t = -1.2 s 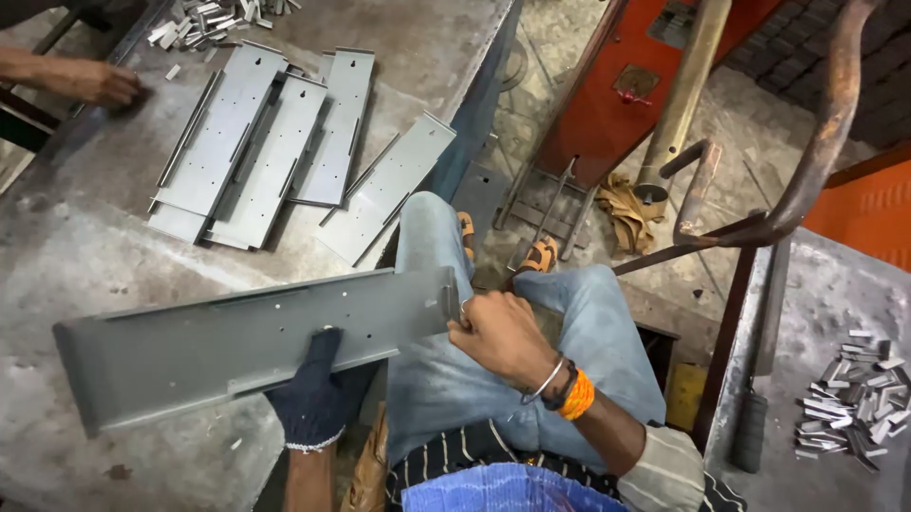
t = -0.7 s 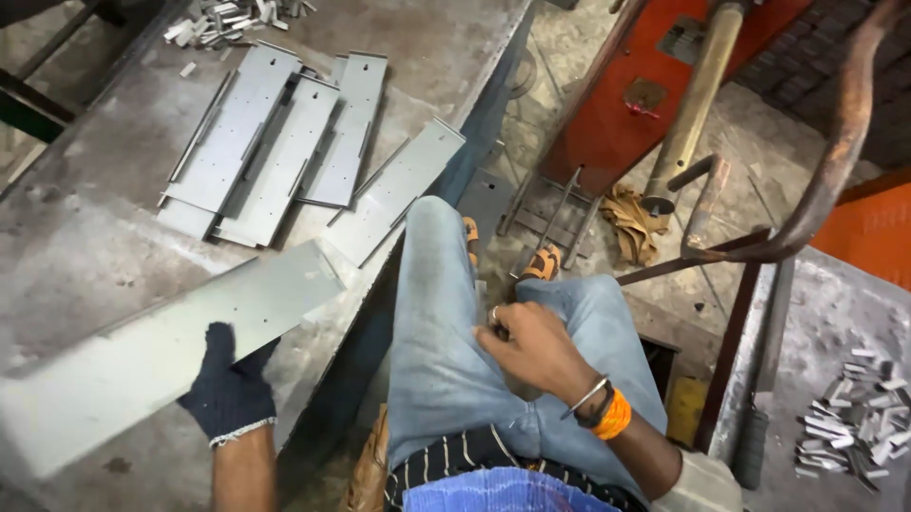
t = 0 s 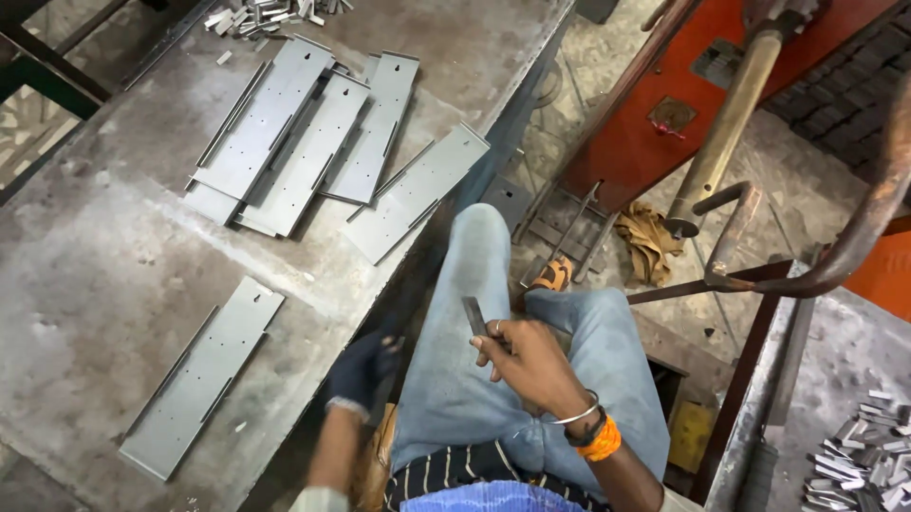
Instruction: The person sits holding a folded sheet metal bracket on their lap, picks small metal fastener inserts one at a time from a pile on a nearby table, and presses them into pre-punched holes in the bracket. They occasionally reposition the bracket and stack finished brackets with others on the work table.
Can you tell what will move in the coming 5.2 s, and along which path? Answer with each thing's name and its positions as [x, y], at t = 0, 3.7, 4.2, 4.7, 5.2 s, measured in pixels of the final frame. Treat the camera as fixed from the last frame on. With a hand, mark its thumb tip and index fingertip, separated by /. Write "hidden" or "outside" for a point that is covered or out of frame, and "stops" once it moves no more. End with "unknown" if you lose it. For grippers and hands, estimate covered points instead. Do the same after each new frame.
folded sheet metal bracket: [417, 193] hidden [700, 344] [795, 377] [839, 405]
right hand: [476, 341]/[485, 355] [910, 429]/[899, 430] [844, 442]/[851, 455] [840, 445]/[846, 455] [824, 445]/[830, 464]

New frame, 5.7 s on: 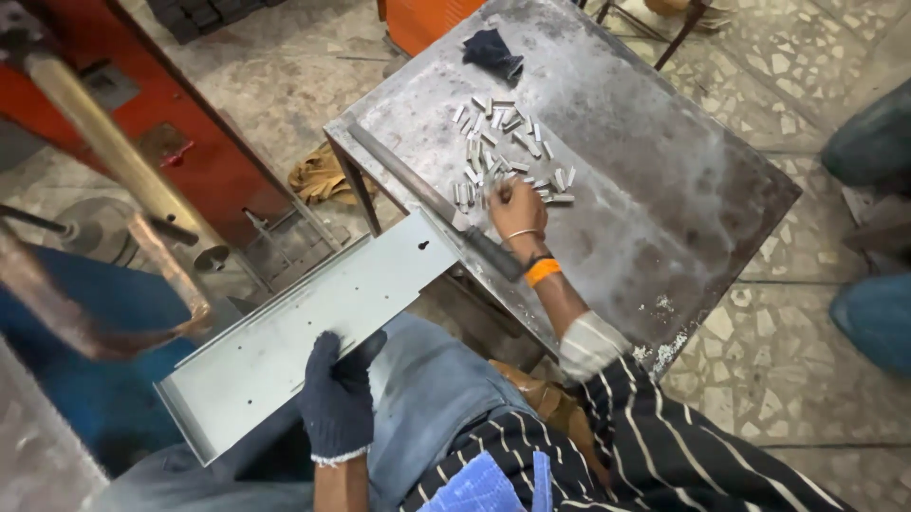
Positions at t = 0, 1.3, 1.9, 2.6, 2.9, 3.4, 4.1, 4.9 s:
folded sheet metal bracket: [310, 334] [225, 384] [211, 395] [182, 440] [110, 489] outside outside outside
flat metal strip tool: hidden [250, 364] [215, 396] [320, 303] [263, 337] [217, 338] [198, 347] [202, 348]
small metal insert: hidden hidden hidden [295, 288] [237, 317] [184, 322] [166, 336] [157, 330]
left hand: [324, 340]/[336, 327] [285, 388]/[271, 362] [244, 391]/[227, 380] [239, 462]/[220, 440] [193, 486]/[160, 482] [162, 457]/[135, 431] [147, 470]/[125, 444] [150, 443]/[120, 430]
right hand: [489, 194]/[496, 194] [274, 372]/[275, 355] [244, 402]/[234, 390] [310, 306]/[328, 298] [252, 345]/[251, 321] [197, 344]/[237, 344] [183, 355]/[176, 317] [176, 354]/[218, 350]

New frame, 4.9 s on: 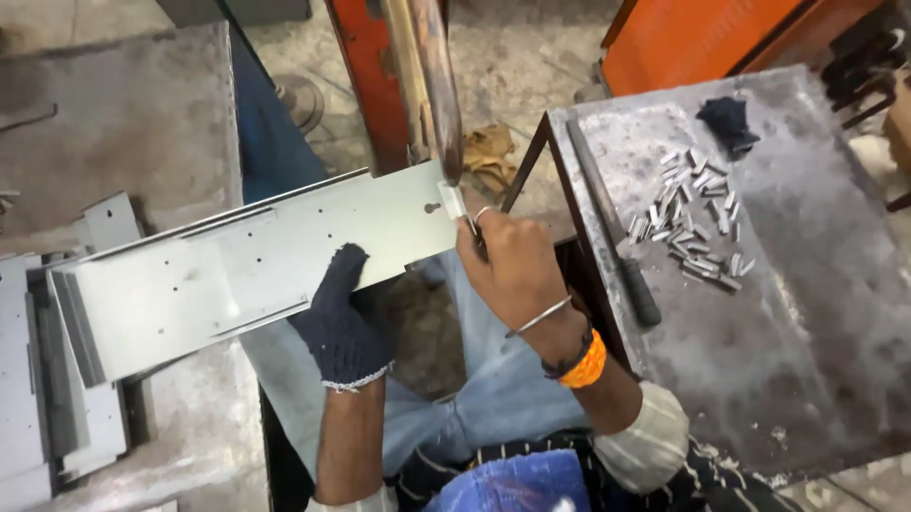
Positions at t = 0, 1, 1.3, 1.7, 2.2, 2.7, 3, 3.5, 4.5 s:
folded sheet metal bracket: [259, 273] [235, 307] [123, 454] outside outside outside outside outside hidden
folded sheet metal bracket: [110, 230] [110, 230] [110, 230] [110, 230] [110, 230] [110, 230] [35, 294] [40, 295] [515, 243]
flat metal strip tool: [473, 232] [437, 266] [333, 310] [268, 419] [270, 420] [296, 377] [302, 362] [350, 261] [629, 244]
left hand: [374, 281]/[363, 259] [339, 304]/[320, 282] [228, 372]/[214, 357] outside/[176, 502] [221, 463]/[235, 460] [127, 301]/[172, 278] [160, 302]/[176, 284] [180, 309]/[191, 304] [386, 286]/[394, 278]
right hand: [457, 225]/[478, 240] [421, 263]/[437, 256] [354, 346]/[380, 340] [292, 428]/[292, 414] [290, 430]/[292, 420] [313, 391]/[314, 375] [313, 375]/[316, 364] [371, 270]/[366, 279] [651, 242]/[652, 241]

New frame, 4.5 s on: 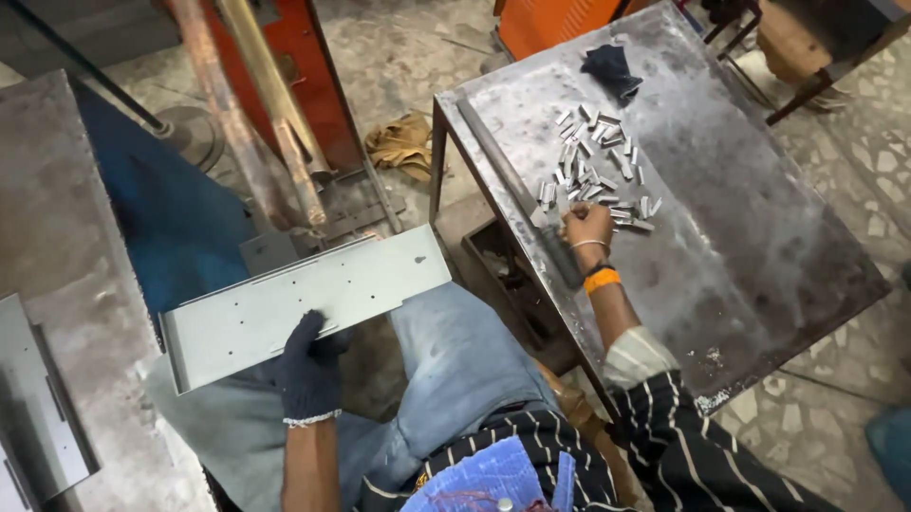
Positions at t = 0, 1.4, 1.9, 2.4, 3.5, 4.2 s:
folded sheet metal bracket: [306, 306] [330, 306] [341, 298] [346, 294] [451, 253] [406, 277]
flat metal strip tool: [547, 218] [545, 209] hidden hidden hidden [423, 277]
left hand: [304, 329]/[312, 318] [323, 332]/[330, 319] [342, 331]/[341, 316] [337, 318]/[339, 308] [424, 274]/[425, 265] [409, 311]/[410, 288]
right hand: [566, 211]/[567, 210] [548, 195]/[563, 191] [573, 199]/[582, 199] [594, 224]/[600, 212] [613, 212]/[617, 211] [439, 290]/[436, 278]

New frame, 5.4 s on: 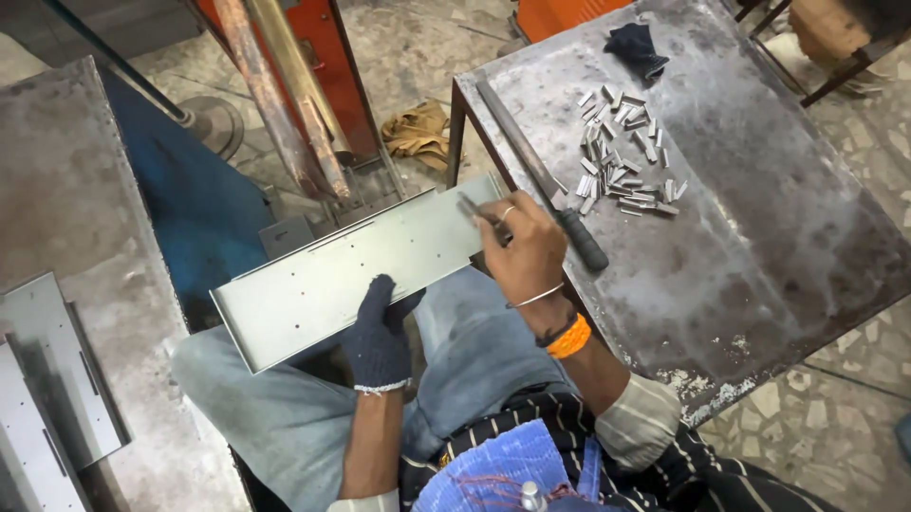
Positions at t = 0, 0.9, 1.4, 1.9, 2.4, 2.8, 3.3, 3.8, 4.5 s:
folded sheet metal bracket: [359, 270] [177, 328] [99, 343] [106, 342] [70, 325] [127, 320] [77, 503] outside outside
folded sheet metal bracket: [64, 370] [64, 370] [64, 370] [64, 370] [64, 370] [64, 370] [64, 370] [64, 370] [7, 407]
flat metal strip tool: [477, 213] [399, 243] [361, 230] [364, 234] [354, 232] [373, 251] [334, 315] [241, 446] [168, 447]
small metal insert: hidden [377, 216] [338, 205] [342, 213] [325, 204] hidden hidden hidden hidden
left hand: [389, 311]/[386, 284] [299, 314]/[285, 296] [288, 304]/[275, 273] [288, 292]/[280, 271] [250, 264]/[257, 247] [295, 284]/[290, 263] [255, 367]/[242, 359] outside [95, 395]/[134, 352]
right hand: [479, 219]/[483, 214] [384, 239]/[390, 215] [342, 227]/[371, 239] [345, 233]/[370, 239] [334, 230]/[368, 241] [357, 246]/[384, 257] [333, 324]/[352, 317] [259, 454]/[263, 443] [179, 458]/[197, 458]

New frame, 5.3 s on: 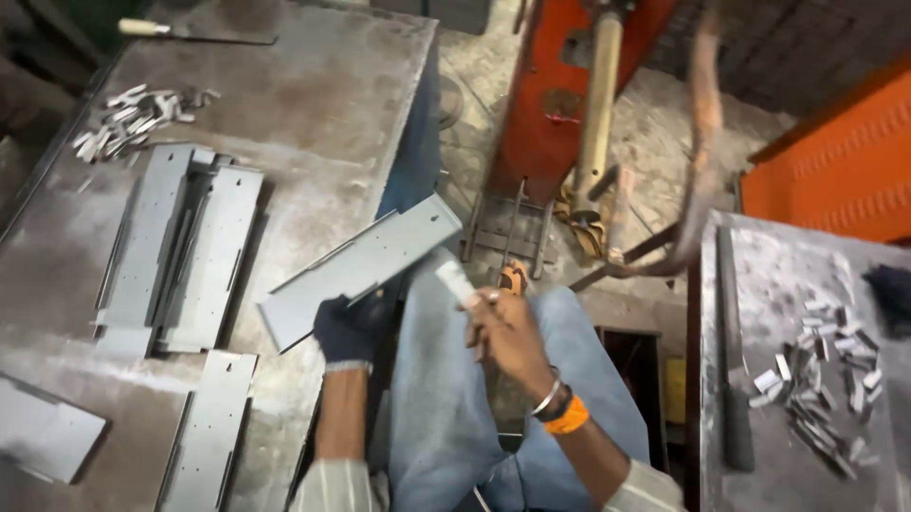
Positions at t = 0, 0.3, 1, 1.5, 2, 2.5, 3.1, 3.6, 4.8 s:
folded sheet metal bracket: [363, 270] [528, 293] [785, 352] [800, 352] [774, 344] [762, 337] [661, 300] [512, 248] [510, 244]
flat metal strip tool: [457, 283] [593, 304] hidden hidden [819, 370] [772, 356] [799, 369] [686, 289] [686, 279]
small metal insert: hidden hidden hidden hidden hidden hidden [799, 345] [687, 260] [685, 253]
left hand: [339, 302]/[353, 284] [408, 293]/[410, 280] [643, 332]/[649, 324] [678, 328]/[673, 322] [669, 334]/[665, 323] [621, 351]/[640, 331] [609, 338]/[613, 313] [581, 278]/[583, 264] [594, 264]/[585, 251]
right hand: [475, 297]/[460, 311] [600, 319]/[583, 322] [772, 401]/[775, 400] [766, 373]/[784, 387] [808, 375]/[816, 378] [775, 367]/[787, 360] [797, 362]/[808, 349] [680, 280]/[685, 301] [680, 274]/[685, 299]

